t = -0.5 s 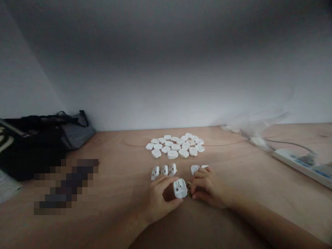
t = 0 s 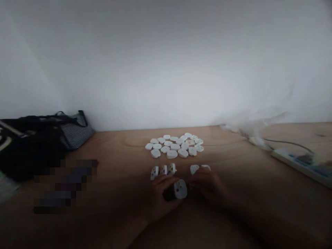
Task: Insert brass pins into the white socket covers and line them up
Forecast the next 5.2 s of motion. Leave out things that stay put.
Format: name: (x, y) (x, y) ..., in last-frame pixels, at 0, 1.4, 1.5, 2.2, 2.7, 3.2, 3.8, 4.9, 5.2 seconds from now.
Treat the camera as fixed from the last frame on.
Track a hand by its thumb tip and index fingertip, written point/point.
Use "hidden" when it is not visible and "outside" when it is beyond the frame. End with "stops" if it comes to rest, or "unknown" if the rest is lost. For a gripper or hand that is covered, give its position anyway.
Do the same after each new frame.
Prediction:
white socket cover: (180, 190) (185, 193) (186, 193) (188, 186) (183, 189) (183, 190) (183, 190) (180, 170) (180, 170)
white socket cover: (194, 169) (194, 169) (194, 169) (194, 169) (194, 169) (194, 169) (194, 169) (194, 169) (194, 179)
left hand: (180, 199)/(182, 182) (186, 205)/(185, 184) (186, 206)/(183, 181) (172, 182)/(173, 184) (175, 185)/(179, 185) (177, 187)/(182, 185) (182, 199)/(181, 181) (180, 201)/(185, 190) (181, 203)/(189, 190)
right hand: (192, 183)/(188, 187) (187, 214)/(180, 181) (187, 212)/(181, 184) (189, 200)/(186, 180) (184, 206)/(179, 181) (184, 207)/(179, 183) (185, 209)/(181, 184) (192, 180)/(189, 165) (193, 188)/(189, 174)

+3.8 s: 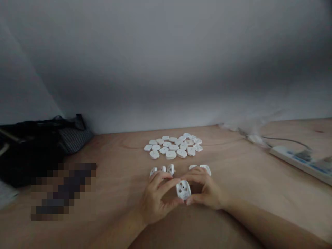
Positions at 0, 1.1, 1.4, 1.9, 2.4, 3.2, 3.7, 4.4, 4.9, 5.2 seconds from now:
white socket cover: (183, 190) (180, 170) stops
white socket cover: (192, 167) (192, 167) (194, 179) (192, 184) (188, 187) (187, 188) stops
left hand: (182, 199)/(181, 182) (180, 201)/(185, 190) (181, 204)/(189, 191) (178, 197)/(182, 189) (177, 196)/(182, 191) (173, 187)/(181, 186) (181, 191)/(183, 190) (174, 191)/(176, 189) (172, 184)/(175, 186) (176, 188)/(180, 188)
right hand: (185, 209)/(180, 185) (192, 180)/(188, 165) (193, 188)/(189, 174) (196, 193)/(188, 178) (191, 200)/(188, 184) (187, 203)/(183, 182) (183, 204)/(182, 184) (187, 204)/(183, 185) (187, 203)/(184, 183) (185, 206)/(182, 185)

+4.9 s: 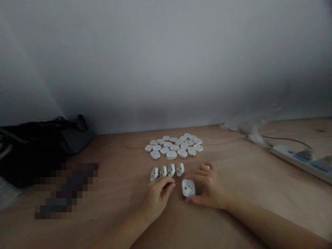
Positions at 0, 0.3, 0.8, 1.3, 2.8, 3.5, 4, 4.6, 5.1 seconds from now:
white socket cover: (188, 187) (187, 190) (186, 190) (186, 192) (184, 193) (182, 191) (182, 191) (182, 190) (185, 191)
left hand: (173, 184)/(176, 186) (177, 187)/(181, 187) (178, 189)/(183, 188) (178, 189)/(183, 190) (187, 207)/(184, 182) (184, 205)/(180, 182) (184, 204)/(181, 182) (186, 202)/(182, 181) (187, 205)/(183, 182)
right hand: (188, 202)/(185, 182) (186, 205)/(183, 184) (186, 204)/(181, 184) (185, 207)/(180, 182) (190, 217)/(183, 175) (191, 192)/(190, 190) (191, 188)/(190, 189) (190, 188)/(188, 193) (189, 212)/(183, 180)

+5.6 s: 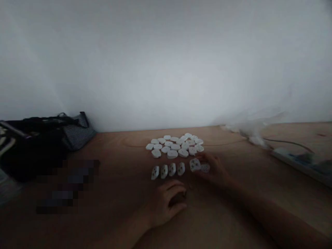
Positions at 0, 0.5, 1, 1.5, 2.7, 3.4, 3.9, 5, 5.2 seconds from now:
white socket cover: (205, 167) (205, 167) (204, 174) (191, 192) (190, 189) (189, 190) (190, 191) (190, 193) (187, 193)
left hand: (186, 205)/(188, 193) (185, 206)/(190, 190) (192, 215)/(198, 189) (180, 194)/(191, 188) (179, 186)/(181, 187) (183, 192)/(188, 192) (180, 190)/(182, 188) (176, 184)/(182, 182) (182, 188)/(184, 187)
right hand: (195, 171)/(195, 158) (192, 176)/(192, 158) (207, 182)/(204, 171) (193, 206)/(187, 185) (192, 201)/(189, 185) (189, 204)/(187, 188) (190, 205)/(186, 186) (191, 207)/(185, 187) (187, 208)/(184, 187)

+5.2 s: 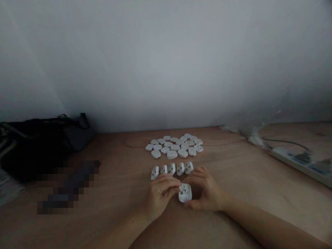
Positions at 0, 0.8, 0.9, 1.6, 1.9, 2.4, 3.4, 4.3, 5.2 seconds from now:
white socket cover: (185, 193) (184, 194) (184, 191) (179, 185) (179, 186) (182, 191) (182, 189) (197, 165) (196, 165)
left hand: (181, 188)/(183, 187) (182, 193)/(187, 184) (180, 194)/(183, 180) (183, 198)/(178, 177) (181, 198)/(178, 178) (185, 205)/(182, 182) (186, 204)/(182, 182) (185, 218)/(190, 191) (178, 213)/(185, 190)
right hand: (186, 208)/(182, 187) (184, 207)/(180, 188) (185, 204)/(182, 182) (187, 208)/(183, 184) (183, 197)/(184, 198) (192, 190)/(194, 192) (189, 215)/(182, 178) (197, 171)/(195, 163) (196, 210)/(183, 186)

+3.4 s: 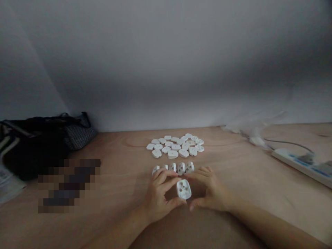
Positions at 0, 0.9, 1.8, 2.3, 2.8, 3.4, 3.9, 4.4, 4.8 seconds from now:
white socket cover: (184, 189) (198, 165) stops
white socket cover: (156, 170) (156, 170) (156, 170) (156, 170) (156, 170) (159, 169) (180, 179) (156, 167) (153, 172)
left hand: (187, 203)/(183, 181) (186, 218)/(191, 190) (179, 212)/(187, 189) (179, 211)/(186, 188) (161, 178)/(161, 165) (162, 177)/(159, 163) (184, 192)/(179, 176) (162, 176)/(155, 159) (157, 182)/(160, 167)
right hand: (190, 214)/(183, 177) (198, 171)/(196, 162) (197, 209)/(184, 185) (197, 210)/(183, 185) (197, 209)/(183, 185) (197, 211)/(183, 186) (196, 208)/(184, 186) (197, 202)/(187, 178) (196, 202)/(187, 182)

